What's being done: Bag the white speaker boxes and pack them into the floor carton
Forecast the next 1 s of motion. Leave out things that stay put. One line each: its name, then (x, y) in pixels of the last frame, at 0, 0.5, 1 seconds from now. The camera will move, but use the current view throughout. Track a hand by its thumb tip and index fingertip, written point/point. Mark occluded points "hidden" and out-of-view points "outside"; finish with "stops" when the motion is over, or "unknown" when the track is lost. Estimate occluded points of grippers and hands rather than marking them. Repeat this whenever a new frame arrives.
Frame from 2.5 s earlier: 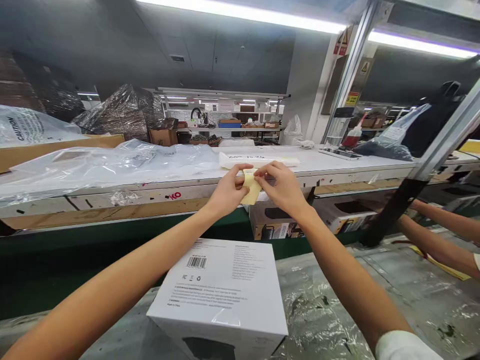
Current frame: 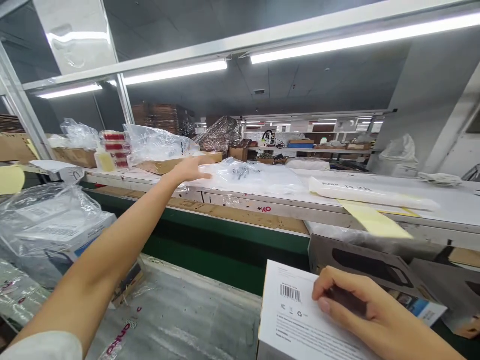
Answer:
clear plastic bag: (236, 174) (198, 167) (267, 298)
left hand: (212, 165)/(204, 160) (176, 135)/(167, 133) unknown
right hand: (314, 290)/(318, 306) (316, 268)/(311, 266) (307, 280)/(302, 274)

